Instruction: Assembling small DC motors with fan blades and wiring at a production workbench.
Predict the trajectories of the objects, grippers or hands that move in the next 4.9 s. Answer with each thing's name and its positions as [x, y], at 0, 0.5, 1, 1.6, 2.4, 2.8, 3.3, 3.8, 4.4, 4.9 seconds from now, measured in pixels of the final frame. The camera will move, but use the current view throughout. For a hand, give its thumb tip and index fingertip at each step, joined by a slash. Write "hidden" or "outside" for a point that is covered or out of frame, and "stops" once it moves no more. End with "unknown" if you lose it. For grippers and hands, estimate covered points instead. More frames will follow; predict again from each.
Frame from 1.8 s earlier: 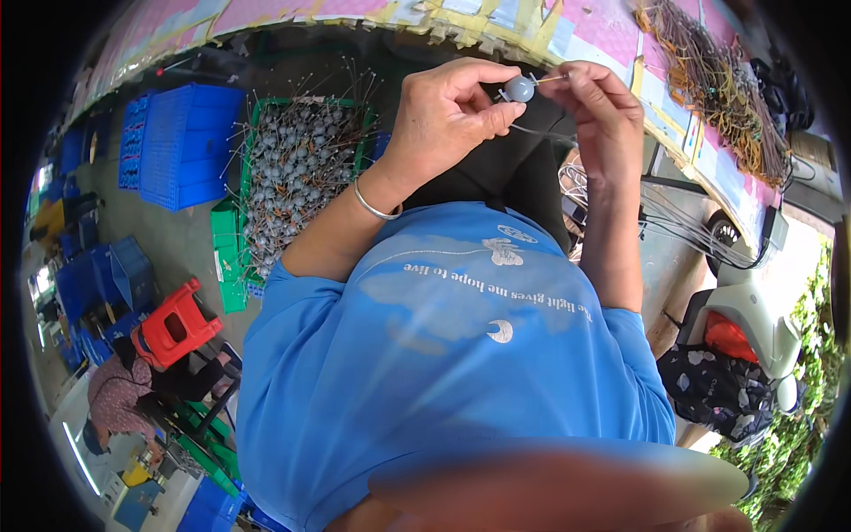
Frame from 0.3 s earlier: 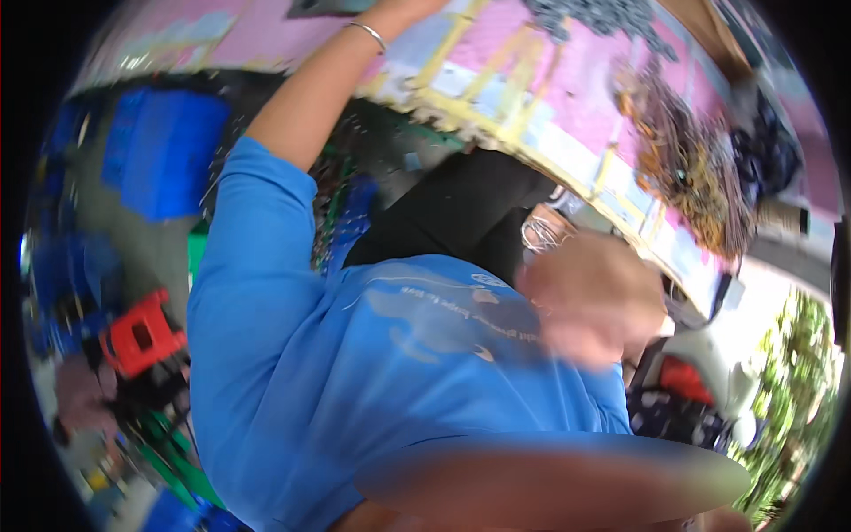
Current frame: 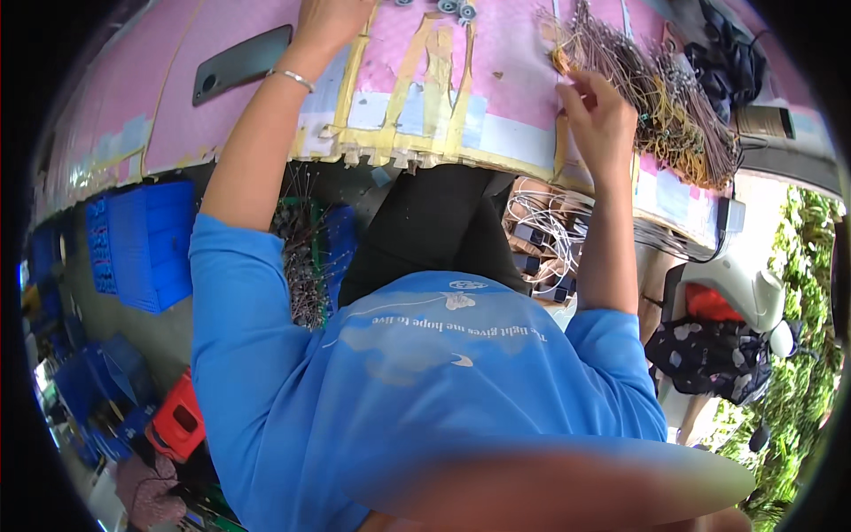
grey plastic housing half: hidden [407, 131] [429, 199] [451, 208] [440, 203] [464, 240] [466, 225] [441, 199] [412, 194] [415, 206]
thin wire with connector: hidden [541, 112] [525, 144] [484, 171] [469, 232] [481, 310] [515, 267] [471, 264] [455, 256] hidden
grey domed plastic cap: hidden hidden hidden hidden hidden hidden hidden hidden [425, 35] [428, 205]
left hand: outside [418, 133]/[427, 118] [435, 207]/[442, 178] [450, 216]/[457, 186] [429, 198]/[445, 181] [454, 235]/[469, 218] [464, 246]/[467, 202] [442, 221]/[445, 178] [417, 214]/[417, 169] [423, 228]/[413, 181]
right hand: [561, 88]/[567, 77] [528, 147]/[528, 139] [507, 182]/[509, 171] [476, 216]/[473, 207] [456, 228]/[454, 218] [481, 207]/[464, 209] [474, 189]/[463, 187] [516, 29]/[524, 23] [430, 42]/[437, 35] [442, 220]/[435, 194]

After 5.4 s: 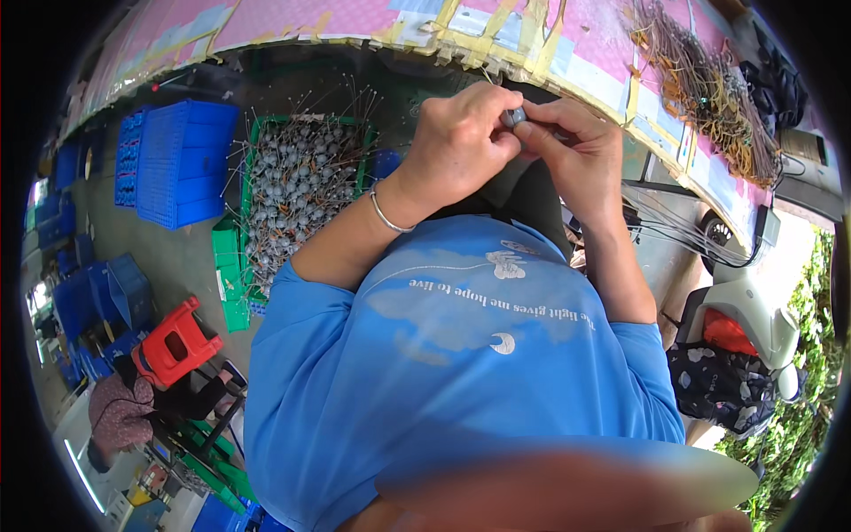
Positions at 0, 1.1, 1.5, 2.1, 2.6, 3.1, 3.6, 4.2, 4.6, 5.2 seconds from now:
grey plastic housing half: [508, 117] [532, 106] [435, 111] hidden hidden hidden hidden hidden hidden hidden
thin wire with connector: hidden [548, 139] [473, 171] hidden hidden hidden hidden hidden hidden hidden
grey domed plastic cap: [517, 116] [540, 105] [444, 109] hidden hidden hidden hidden hidden hidden hidden
grey plastic housing half: hidden hidden hidden hidden hidden [516, 68] [535, 94] [556, 146] [554, 126] [523, 108]
thin wire with connector: hidden hidden hidden hidden [635, 61] [604, 55] [568, 95] [528, 228] [547, 141] [534, 179]
left hand: [513, 129]/[515, 102] [529, 122]/[522, 96] [425, 127]/[421, 107] [349, 69]/[334, 46] outside [516, 66]/[520, 50] [532, 102]/[542, 75] [550, 131]/[563, 127] [544, 122]/[559, 105] [524, 129]/[528, 92]
right hand: [523, 127]/[520, 108] [569, 98]/[559, 89] [550, 103]/[544, 93] [629, 64]/[631, 56] [621, 94]/[630, 84] [578, 95]/[580, 93] [552, 126]/[555, 121] [573, 107]/[554, 97] [566, 100]/[555, 96] [557, 20]/[558, 10]

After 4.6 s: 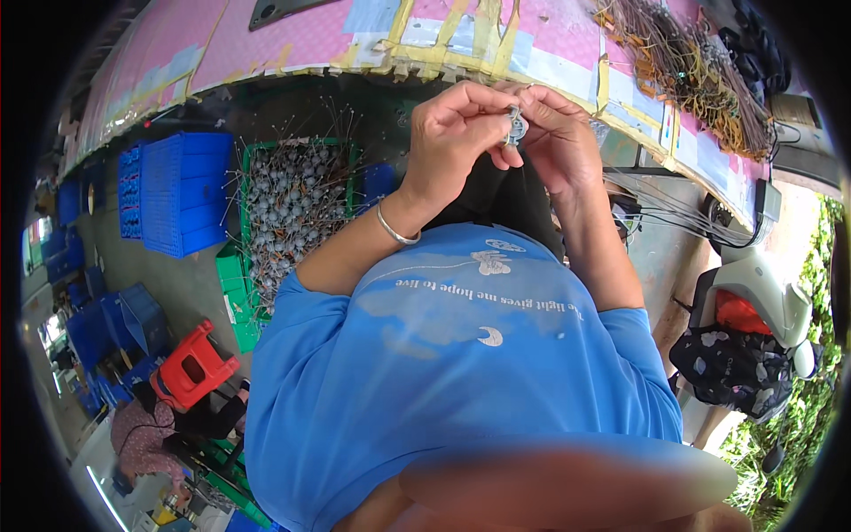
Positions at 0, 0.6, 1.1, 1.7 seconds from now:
grey plastic housing half: [516, 128] [486, 113] [475, 112] [448, 89]
thin wire with connector: [513, 144] [504, 184] [496, 152] [485, 114]
left hand: [505, 125]/[520, 105] [488, 134]/[490, 95] [478, 134]/[480, 97] [459, 110]/[445, 72]
right hand: [530, 98]/[518, 95] [515, 15]/[515, 3] outside [473, 66]/[467, 50]

